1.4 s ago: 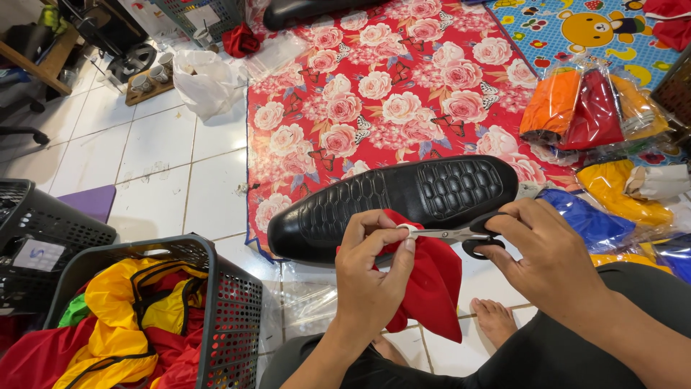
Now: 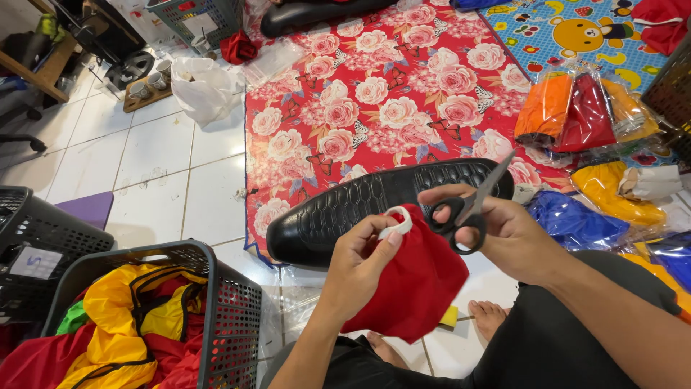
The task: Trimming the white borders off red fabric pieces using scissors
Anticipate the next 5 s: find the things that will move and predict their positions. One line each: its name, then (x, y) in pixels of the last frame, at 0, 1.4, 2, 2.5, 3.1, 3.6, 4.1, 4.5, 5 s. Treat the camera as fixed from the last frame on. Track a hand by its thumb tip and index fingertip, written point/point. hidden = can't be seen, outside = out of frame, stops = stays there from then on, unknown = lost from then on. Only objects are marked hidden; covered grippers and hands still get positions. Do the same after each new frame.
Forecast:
black-handled scissors: (471, 210) (438, 230) (437, 229) (435, 233) (437, 232) (437, 230) (448, 216) (443, 221) (438, 231)
left hand: (396, 238)/(402, 237) (393, 240)/(394, 229) (390, 237)/(393, 226) (385, 233)/(390, 225) (388, 236)/(394, 228) (388, 235)/(396, 228) (381, 236)/(387, 225) (373, 232)/(378, 222) (379, 234)/(386, 226)
right hand: (457, 241)/(432, 202) (460, 259)/(462, 223) (459, 259)/(461, 221) (459, 262)/(459, 225) (462, 252)/(462, 224) (458, 248)/(466, 221) (468, 239)/(477, 214) (466, 249)/(470, 218) (464, 252)/(462, 221)

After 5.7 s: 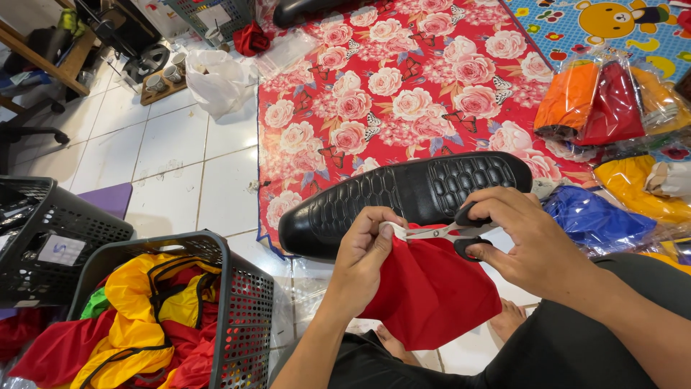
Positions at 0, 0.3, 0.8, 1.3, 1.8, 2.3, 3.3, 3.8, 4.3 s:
black-handled scissors: (446, 233) (444, 233) (445, 233) (444, 231) (472, 205) (475, 242) (462, 217) (450, 229) (448, 228)
red fabric piece with white border: (430, 284) (426, 285) (427, 285) (427, 284) (423, 272) (425, 269) (431, 265) (416, 260) (427, 260)
left hand: (391, 231)/(401, 225) (390, 230)/(399, 223) (389, 228)/(401, 224) (388, 227)/(398, 223) (389, 225)/(400, 214) (417, 245)/(418, 228) (394, 232)/(395, 214) (396, 234)/(383, 218) (406, 239)/(392, 222)
right hand: (471, 254)/(470, 221) (471, 254)/(469, 223) (470, 252)/(471, 225) (467, 248)/(471, 223) (472, 237)/(469, 221) (465, 271)/(426, 230) (471, 257)/(477, 222) (475, 262)/(478, 224) (471, 265)/(477, 223)

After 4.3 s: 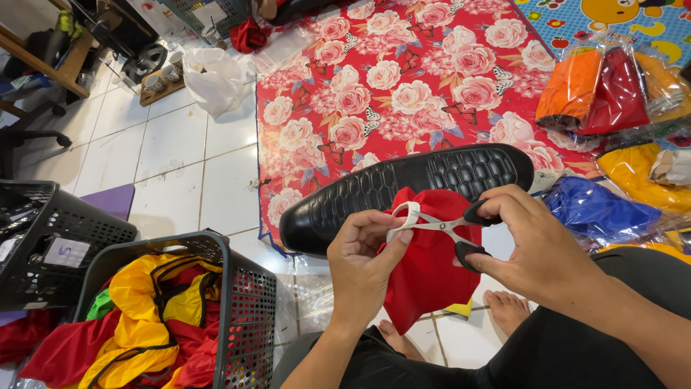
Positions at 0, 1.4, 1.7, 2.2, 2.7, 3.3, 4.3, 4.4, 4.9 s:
black-handled scissors: (450, 226) (446, 227) (440, 225) (444, 224) (445, 222) (449, 218) (439, 211) (437, 212) (463, 201)
red fabric piece with white border: (429, 259) (440, 268) (429, 261) (430, 264) (431, 268) (436, 271) (457, 298) (454, 294) (452, 279)
left hand: (407, 238)/(392, 222) (399, 234)/(384, 221) (398, 234)/(384, 221) (399, 234)/(386, 220) (401, 235)/(385, 221) (396, 231)/(384, 218) (427, 247)/(429, 239) (429, 244)/(424, 238) (353, 208)/(353, 209)
right hand: (475, 263)/(480, 220) (471, 262)/(476, 224) (469, 259)/(472, 223) (474, 246)/(477, 218) (476, 245)/(479, 218) (474, 241)/(479, 216) (457, 252)/(447, 198) (453, 251)/(444, 200) (472, 234)/(466, 183)

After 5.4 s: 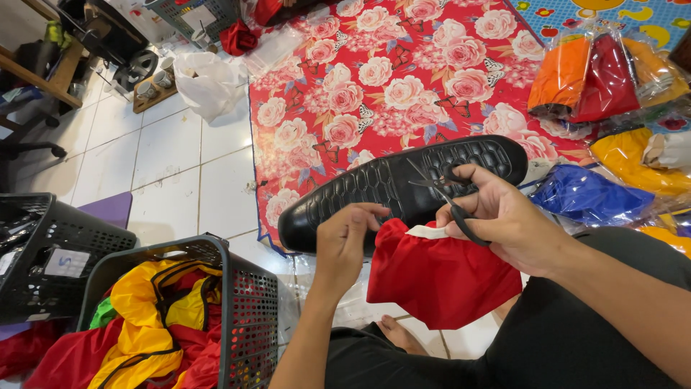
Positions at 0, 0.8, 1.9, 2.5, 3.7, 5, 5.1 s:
black-handled scissors: (443, 190) (469, 198) (437, 226) (440, 222) stops
red fabric piece with white border: (441, 272) (452, 277) (420, 257) (428, 268) (417, 258) (425, 269) (426, 268)
left hand: (361, 209)/(377, 231) (406, 248)/(403, 245) (395, 239)/(391, 230) stops
right hand: (459, 227)/(448, 180) (460, 225)/(455, 186) (470, 251)/(468, 217) (472, 239)/(471, 205) (470, 239)/(470, 204) (476, 223)/(473, 200) (475, 223)/(472, 200)

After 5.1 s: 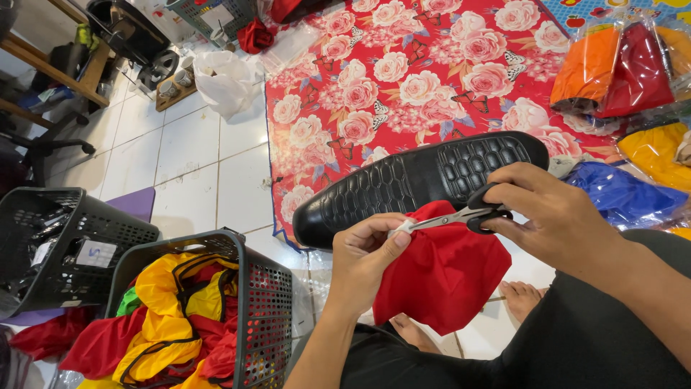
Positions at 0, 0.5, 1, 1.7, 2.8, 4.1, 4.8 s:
black-handled scissors: (459, 217) (458, 216) (484, 188) (452, 240) (499, 172) (555, 130) (557, 124)
red fabric piece with white border: (442, 269) (445, 270) (429, 253) (453, 283) (453, 247) (448, 244) (455, 251)
left hand: (405, 237)/(407, 229) (406, 238)/(406, 226) (408, 231)/(410, 221) (429, 248)/(423, 234) (390, 242)/(393, 227) (372, 235)/(371, 233) (395, 254)/(387, 239)
right hand: (493, 224)/(490, 201) (491, 224)/(492, 202) (469, 227)/(448, 176) (461, 269)/(464, 250) (502, 212)/(496, 185) (552, 162)/(553, 145) (555, 151)/(556, 145)

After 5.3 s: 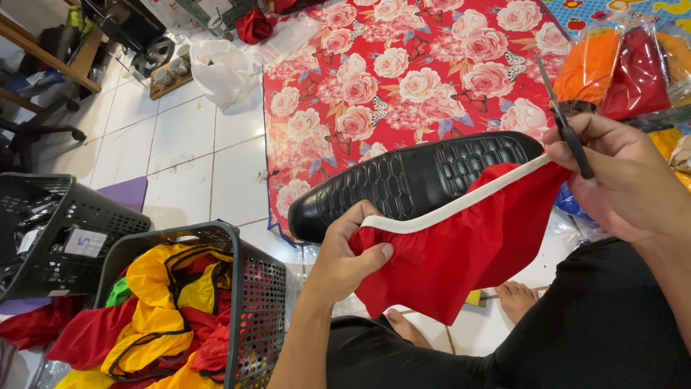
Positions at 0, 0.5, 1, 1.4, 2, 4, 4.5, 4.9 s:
black-handled scissors: (561, 121) (605, 88) (555, 100) (520, 137) (447, 223) (501, 158) (502, 160) (503, 166)
red fabric piece with white border: (456, 243) (457, 227) (463, 228) (424, 279) (416, 299) (469, 263) (467, 265) (472, 270)
left hand: (384, 250)/(382, 233) (358, 220)/(376, 228) (357, 223)/(359, 251) (376, 221)/(417, 219) (409, 276)/(426, 219) unknown
right hand: (557, 146)/(562, 142) (593, 115)/(604, 106) (554, 129)/(558, 116) (507, 169)/(500, 160) (452, 262)/(431, 244) (504, 180)/(490, 188) (506, 184)/(493, 193) (508, 190)/(502, 202)

